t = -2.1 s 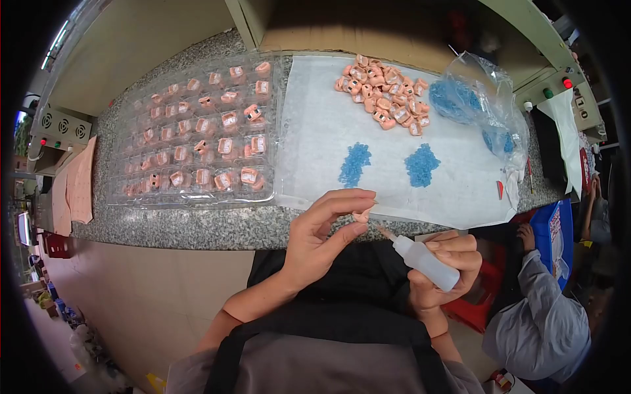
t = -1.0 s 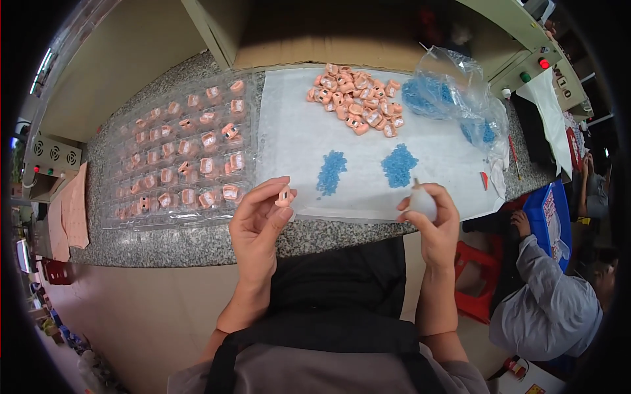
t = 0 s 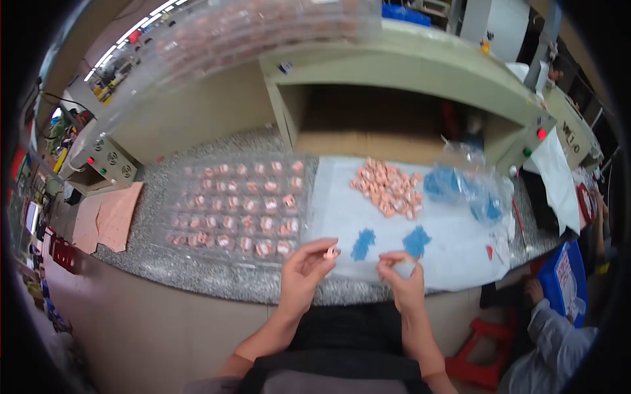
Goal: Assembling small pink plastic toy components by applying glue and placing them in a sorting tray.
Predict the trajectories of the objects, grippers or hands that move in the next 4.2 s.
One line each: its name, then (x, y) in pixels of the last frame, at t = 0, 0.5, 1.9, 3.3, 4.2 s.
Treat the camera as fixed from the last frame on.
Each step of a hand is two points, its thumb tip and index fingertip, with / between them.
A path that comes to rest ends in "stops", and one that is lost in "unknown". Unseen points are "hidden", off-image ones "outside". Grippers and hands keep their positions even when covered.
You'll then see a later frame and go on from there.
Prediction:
small pink plastic toy part: (331, 253) (371, 262) (377, 277) (377, 263) (411, 267)
translucent glue bottle: (403, 268) (414, 264) (411, 287) (413, 294) (428, 282)
left hand: (333, 263)/(330, 243) (370, 272)/(372, 253) (376, 284)/(381, 278) (378, 272)/(376, 256) (400, 263)/(399, 265)
right hand: (380, 271)/(385, 263) (395, 276)/(402, 269) (374, 292)/(387, 284) (390, 285)/(407, 263) (415, 276)/(420, 259)

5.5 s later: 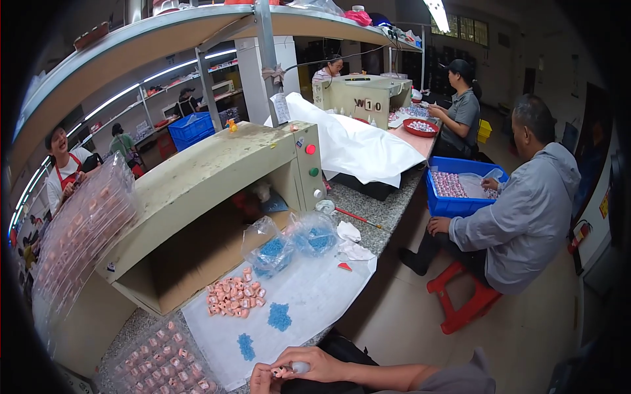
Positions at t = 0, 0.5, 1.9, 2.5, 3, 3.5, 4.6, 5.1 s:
small pink plastic toy part: (279, 371) (251, 376) (254, 391) (255, 391) (256, 390) (257, 386) (256, 385) (261, 392)
translucent glue bottle: (300, 367) (288, 363) outside outside outside (288, 391) (297, 318) (318, 350)
left hand: (268, 372)/(272, 372) (246, 381)/(243, 374) outside/(252, 387) outside/(252, 387) outside/(251, 386) (261, 393)/(252, 382) (258, 392)/(251, 380) outside/(256, 387)
right hand: (287, 375)/(277, 365) (284, 372)/(277, 355) outside/(292, 386) outside/(288, 388) outside/(288, 390) outside/(288, 385) (300, 319)/(296, 315) (305, 361)/(304, 357)

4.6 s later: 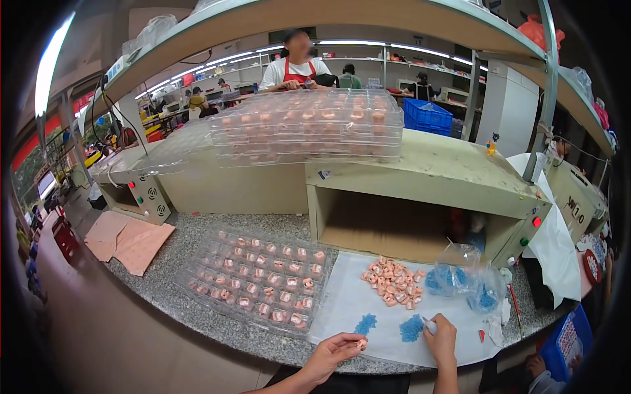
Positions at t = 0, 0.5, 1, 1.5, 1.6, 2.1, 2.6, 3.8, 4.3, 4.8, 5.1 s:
small pink plastic toy part: (361, 345) (356, 352) (370, 362) (368, 353) (369, 354) (370, 355) (369, 357) (373, 350) (370, 373) (499, 343) (545, 308)
translucent glue bottle: (431, 327) (426, 361) (418, 375) (400, 353) (401, 354) (398, 363) (397, 363) (393, 353) (400, 374) (510, 352) (552, 317)
left hand: (356, 350)/(361, 338) (351, 357)/(356, 346) (365, 370)/(373, 358) (364, 361)/(370, 347) (366, 361)/(369, 350) (364, 362)/(366, 356) (364, 364)/(365, 359) (368, 347)/(371, 344) (366, 367)/(371, 363) (500, 321)/(496, 306) (537, 258)/(526, 264)
right hand: (431, 330)/(433, 324) (407, 360)/(410, 357) (398, 374)/(407, 370) (384, 358)/(388, 355) (384, 359)/(387, 356) (373, 361)/(378, 357) (374, 362)/(378, 357) (378, 352)/(378, 352) (379, 377)/(379, 373) (501, 350)/(500, 349) (544, 312)/(546, 311)

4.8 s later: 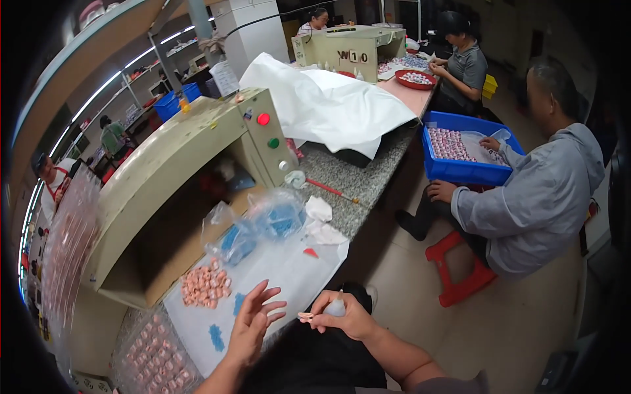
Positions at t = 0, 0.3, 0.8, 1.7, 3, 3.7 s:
small pink plastic toy part: (306, 317) (356, 207) (384, 112) (403, 88) (385, 76) (341, 74)
translucent glue bottle: (335, 309) (379, 205) (404, 111) (419, 83) (405, 73) (365, 70)
large white cover sheet: (323, 106) (323, 106) (333, 86) (306, 89) (315, 49) (309, 42)
left hand: (267, 313)/(264, 285) (305, 160)/(306, 169) (294, 128)/(300, 133) (340, 154)/(332, 166) (340, 137)/(339, 147) (330, 166)/(329, 166)
right hand: (315, 322)/(315, 319) (358, 212)/(361, 207) (390, 114)/(392, 114) (405, 84)/(410, 88) (389, 74)/(393, 76) (349, 72)/(351, 74)

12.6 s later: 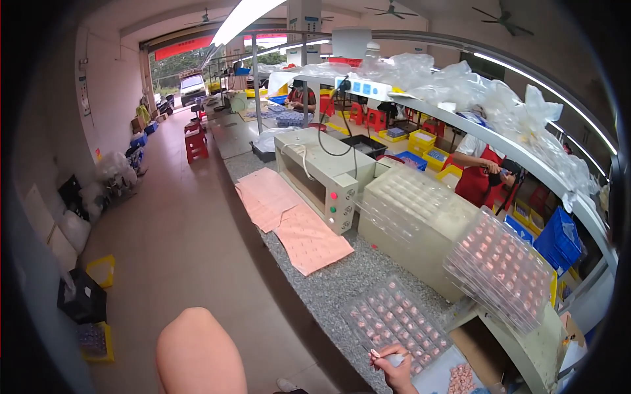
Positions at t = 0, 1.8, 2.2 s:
small pink plastic toy part: (375, 355) (252, 135) (264, 135)
translucent glue bottle: (395, 360) (252, 134) (264, 134)
right hand: (377, 360)/(381, 356) (251, 134)/(253, 135) (264, 134)/(265, 135)

